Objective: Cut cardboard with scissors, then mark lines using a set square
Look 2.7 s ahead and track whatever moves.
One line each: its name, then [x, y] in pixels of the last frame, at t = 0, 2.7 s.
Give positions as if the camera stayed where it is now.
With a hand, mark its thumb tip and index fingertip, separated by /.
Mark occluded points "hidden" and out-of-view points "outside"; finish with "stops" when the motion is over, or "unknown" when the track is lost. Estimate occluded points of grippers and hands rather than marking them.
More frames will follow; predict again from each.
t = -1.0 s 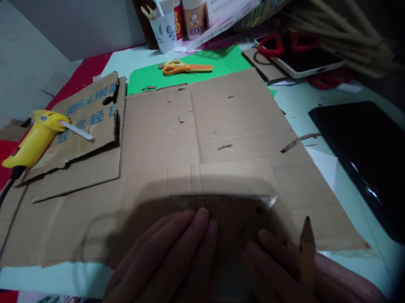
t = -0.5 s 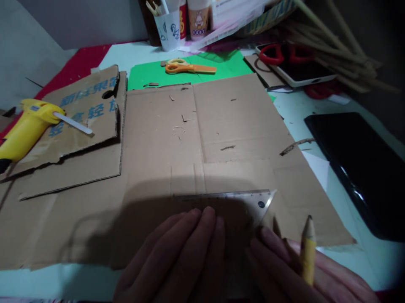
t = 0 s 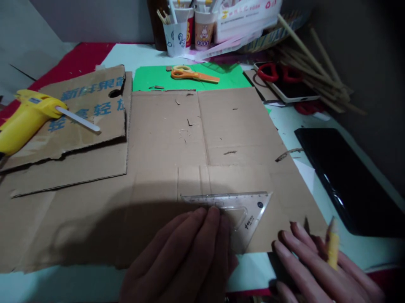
clear plastic set square: [233, 215] [219, 214]
yellow pencil: [333, 252] [314, 252]
left hand: [214, 251]/[225, 218] [190, 255]/[206, 222]

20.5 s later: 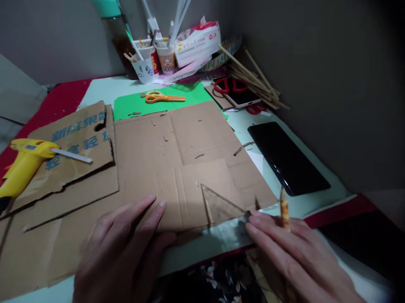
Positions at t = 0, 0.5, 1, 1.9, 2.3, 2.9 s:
clear plastic set square: [218, 209] [180, 211] [184, 201] [192, 196] [192, 194] [189, 199]
yellow pencil: [285, 227] [263, 212] [247, 201] [243, 197] [243, 197] hidden
left hand: [154, 234]/[161, 208] [151, 224]/[154, 195] [176, 197]/[180, 176] [198, 187]/[192, 172] [194, 189]/[191, 173] [186, 190]/[187, 169]

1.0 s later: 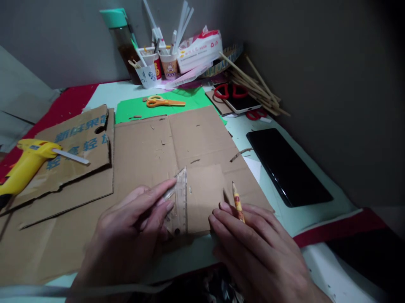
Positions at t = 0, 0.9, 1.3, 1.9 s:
clear plastic set square: [176, 206] [183, 202] [184, 200] [181, 205]
left hand: [167, 202]/[174, 181] [189, 193]/[186, 177] [185, 195]/[185, 178] [178, 196]/[182, 174]

